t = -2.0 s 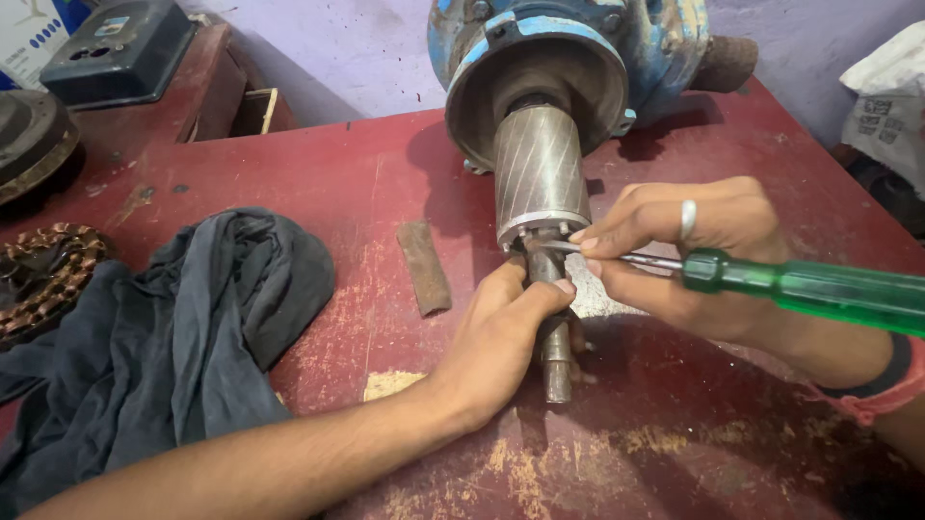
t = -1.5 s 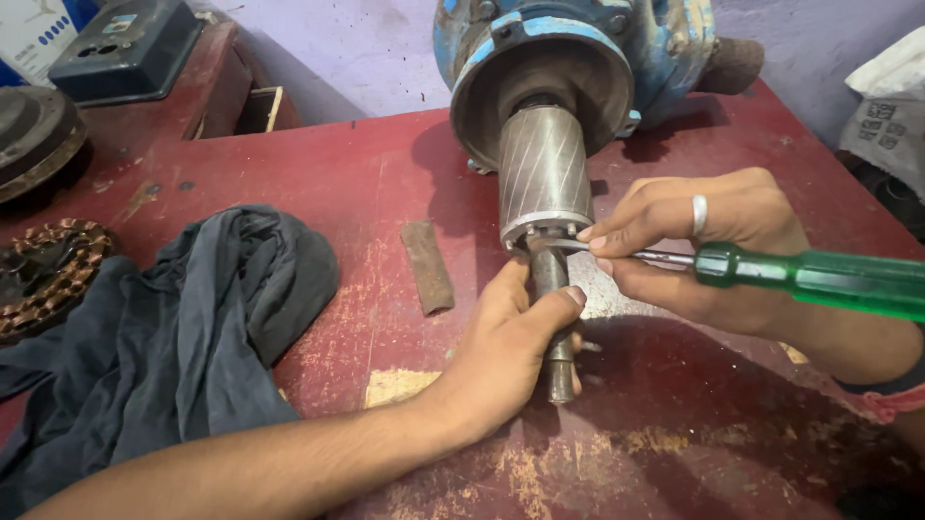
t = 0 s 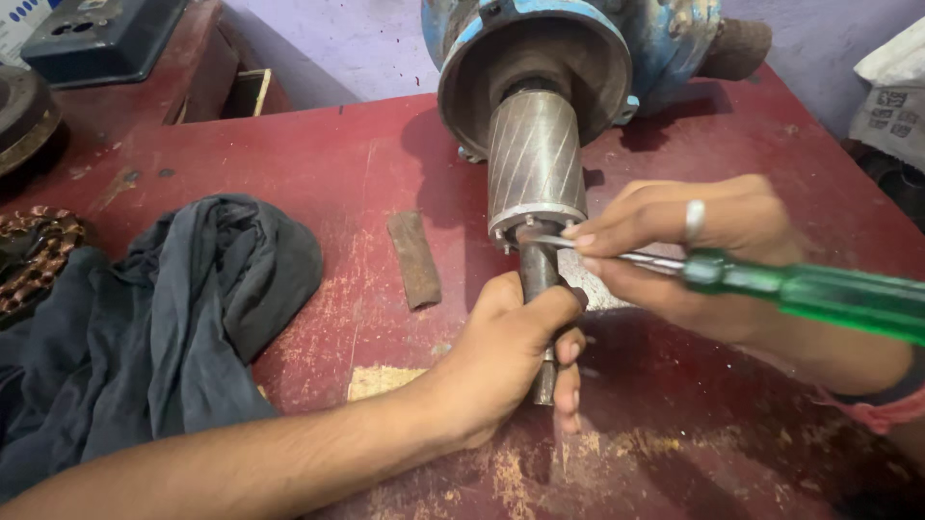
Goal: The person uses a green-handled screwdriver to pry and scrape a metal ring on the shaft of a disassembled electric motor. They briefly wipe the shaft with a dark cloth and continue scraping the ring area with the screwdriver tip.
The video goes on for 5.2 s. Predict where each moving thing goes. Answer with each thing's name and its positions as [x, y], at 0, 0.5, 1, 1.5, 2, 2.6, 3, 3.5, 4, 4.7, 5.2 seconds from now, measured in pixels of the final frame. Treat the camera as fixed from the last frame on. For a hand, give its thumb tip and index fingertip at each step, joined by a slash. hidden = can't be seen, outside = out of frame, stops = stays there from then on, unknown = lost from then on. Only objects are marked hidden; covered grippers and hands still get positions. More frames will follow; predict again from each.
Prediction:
green-handled screwdriver: [715, 272] [715, 275] [716, 266] [701, 267] [710, 265] [719, 262] [702, 272] [724, 268] [739, 266] [730, 271] [717, 301]
left hand: [578, 296]/[580, 319] [572, 293]/[576, 300] [565, 291]/[570, 303] [569, 286]/[567, 302] [568, 288]/[567, 289] [568, 291]/[561, 292] [562, 284]/[565, 285] [572, 294]/[567, 282] [570, 292]/[563, 284] [559, 281]/[562, 284] [562, 286]/[559, 294]
right hand: [586, 272]/[584, 247] [600, 264]/[597, 249] [596, 268]/[588, 249] [590, 265]/[590, 248] [595, 261]/[593, 248] [592, 258]/[591, 244] [582, 267]/[579, 250] [602, 266]/[602, 249] [609, 261]/[601, 242] [608, 261]/[597, 245] [605, 272]/[605, 268]

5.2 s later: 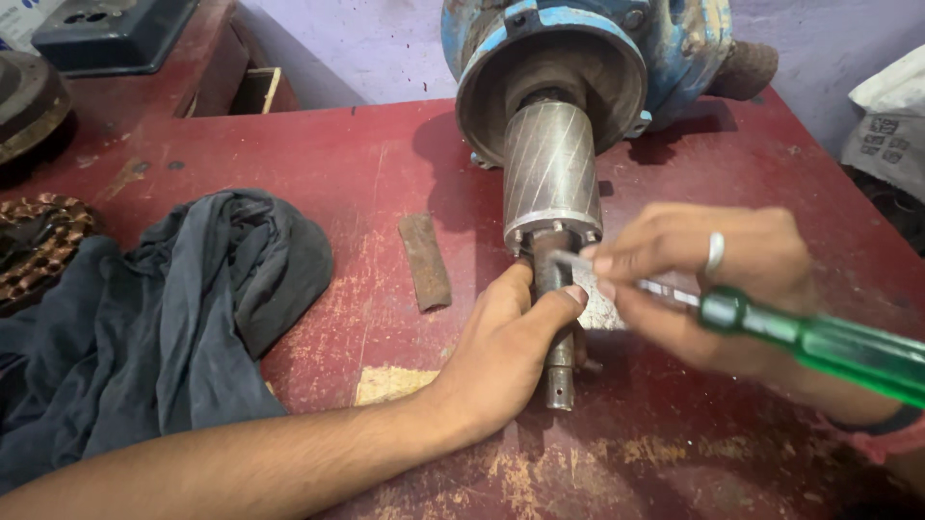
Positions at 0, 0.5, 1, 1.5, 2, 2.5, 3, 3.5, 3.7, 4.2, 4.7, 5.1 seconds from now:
green-handled screwdriver: [731, 312] [743, 321] [845, 235] [692, 241] [700, 256] [686, 275] [678, 260] [678, 260] [678, 260] [754, 265] stops
dark grey cloth: [171, 329] [171, 329] [171, 329] [223, 362] [189, 307] [189, 307] [189, 307] [221, 382] [281, 371] [212, 356] [225, 352] [235, 341]
metal motor rotor with shaft: [552, 218] [556, 221] [568, 212] [568, 212] [568, 212] [568, 212] [568, 212] [568, 212] [568, 212] [568, 212] [568, 212] [565, 204]
left hand: [576, 291]/[571, 299] [575, 293]/[572, 296] [562, 315]/[475, 339] [313, 235]/[289, 205] [409, 512]/[444, 488] [399, 486]/[441, 453] [344, 257]/[341, 220] [370, 234]/[361, 235] [494, 198]/[475, 204] [566, 223]/[548, 223] [543, 243]/[525, 238] [556, 312]/[547, 247]
right hand: [621, 279]/[621, 275] [614, 288]/[616, 283] [743, 175]/[732, 191] [670, 263]/[727, 258] [659, 284]/[705, 279] [678, 296]/[721, 293] [672, 278]/[691, 261] [677, 278]/[695, 254] [685, 277]/[693, 258] [573, 325]/[593, 324] [610, 280]/[637, 277] [582, 337]/[580, 286]

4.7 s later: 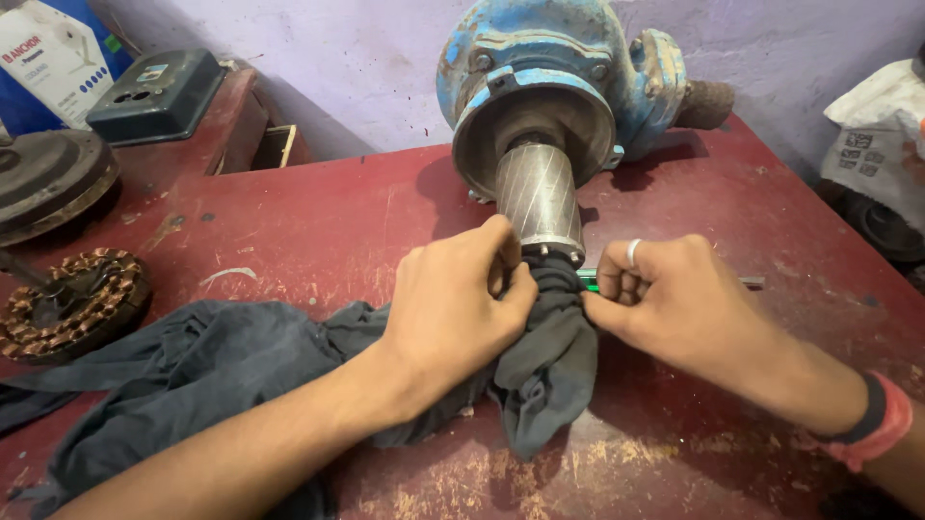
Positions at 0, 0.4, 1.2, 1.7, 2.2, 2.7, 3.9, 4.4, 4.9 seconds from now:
dark grey cloth: [267, 368] [276, 358] [286, 370] [279, 365] [272, 370] [274, 373] [278, 380] [267, 386] [282, 374]
left hand: [521, 269]/[506, 266] [536, 326]/[526, 272] [562, 378]/[512, 283] [583, 369]/[524, 273] [571, 369]/[506, 324] [578, 373]/[506, 322] [580, 355]/[508, 337] [579, 373]/[506, 350] [584, 375]/[507, 358]
right hand: [586, 297]/[611, 293] [563, 348]/[560, 304] [577, 344]/[553, 286] [568, 351]/[562, 294] [557, 351]/[564, 281] [553, 342]/[563, 278] [555, 282]/[552, 322] [551, 291]/[567, 335] [553, 302]/[593, 341]

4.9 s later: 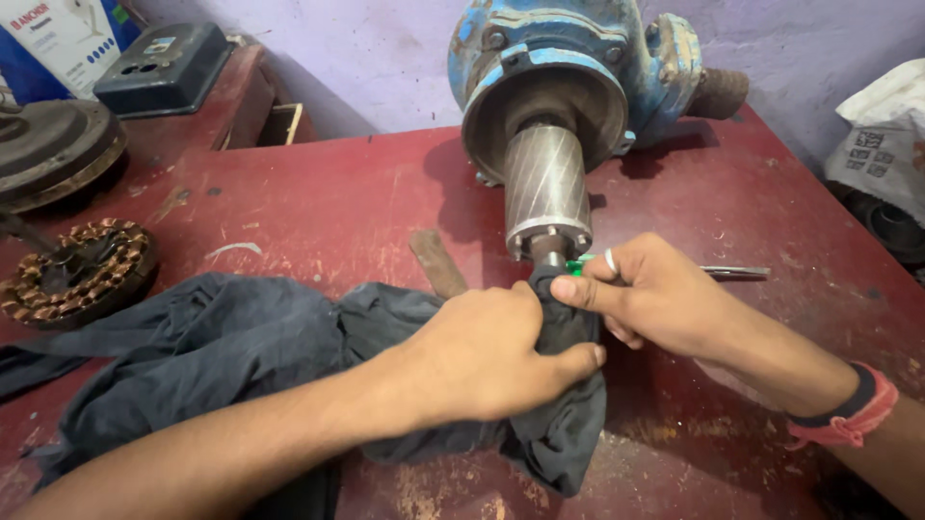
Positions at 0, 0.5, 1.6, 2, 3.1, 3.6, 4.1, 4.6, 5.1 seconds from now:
dark grey cloth: [289, 339] [285, 341] [296, 371] [258, 298] stops
strip of sandpaper: [437, 263] [437, 263] [437, 263] [437, 263] [592, 231] [546, 274] [527, 276] [531, 283] [536, 291]
left hand: [589, 357]/[511, 338] [581, 368]/[511, 344] [336, 259]/[318, 247] [429, 252]/[453, 193] [522, 312]/[550, 276] [539, 287]/[523, 276] [535, 276]/[561, 306] [544, 251]/[581, 296] [524, 272]/[560, 320]
right hand: [560, 284]/[599, 325] [554, 287]/[585, 331] [594, 283]/[633, 324] [633, 236]/[631, 287] [629, 221]/[616, 247] [559, 294]/[572, 325] [564, 286]/[558, 320] [564, 292]/[583, 321] [569, 288]/[589, 314]

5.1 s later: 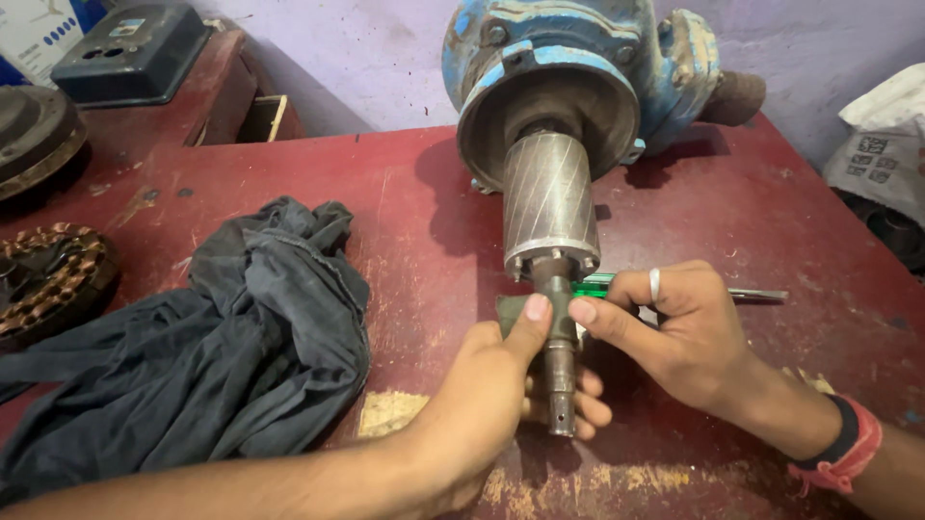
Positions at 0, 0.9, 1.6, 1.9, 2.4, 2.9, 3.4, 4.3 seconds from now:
strip of sandpaper: [549, 313] [547, 317] [548, 319] [554, 307] [552, 305] [552, 296] [551, 274] [558, 308]
left hand: [538, 293]/[576, 347] [531, 287]/[585, 339] [538, 287]/[586, 344] [540, 291]/[570, 345] [534, 289]/[551, 348] [536, 286]/[542, 346] [544, 258]/[534, 324] [551, 290]/[554, 362]
right hand: [586, 310]/[607, 338] [575, 317]/[592, 356] [569, 319]/[606, 372] [577, 301]/[606, 354] [576, 302]/[615, 357] [570, 298]/[614, 345] [568, 278]/[610, 333] [570, 308]/[610, 354]

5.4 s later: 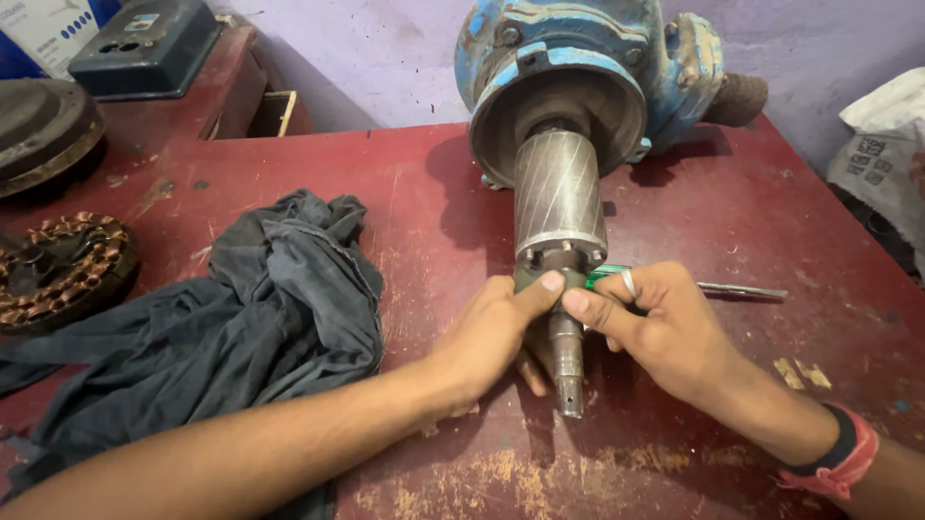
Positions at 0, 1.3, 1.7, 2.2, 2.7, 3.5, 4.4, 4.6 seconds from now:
green-handled screwdriver: [701, 287] [701, 287] [701, 287] [701, 287] [670, 276] [743, 133] [727, 270] [737, 283]
strip of sandpaper: [556, 286] [560, 291] [564, 299] [612, 420] [566, 403] [512, 382] stops
left hand: [554, 279]/[571, 331] [589, 296]/[586, 329] [585, 293]/[575, 330] [612, 439]/[532, 436] [434, 184]/[425, 189] [562, 272]/[554, 313] [546, 272]/[546, 318] [538, 286]/[534, 312]
right hand: [578, 303]/[616, 349] [604, 268]/[634, 313] [602, 272]/[627, 314] [645, 235]/[663, 243] [720, 312]/[732, 298] [764, 225]/[741, 222] [638, 308]/[637, 293] [645, 316]/[641, 302]

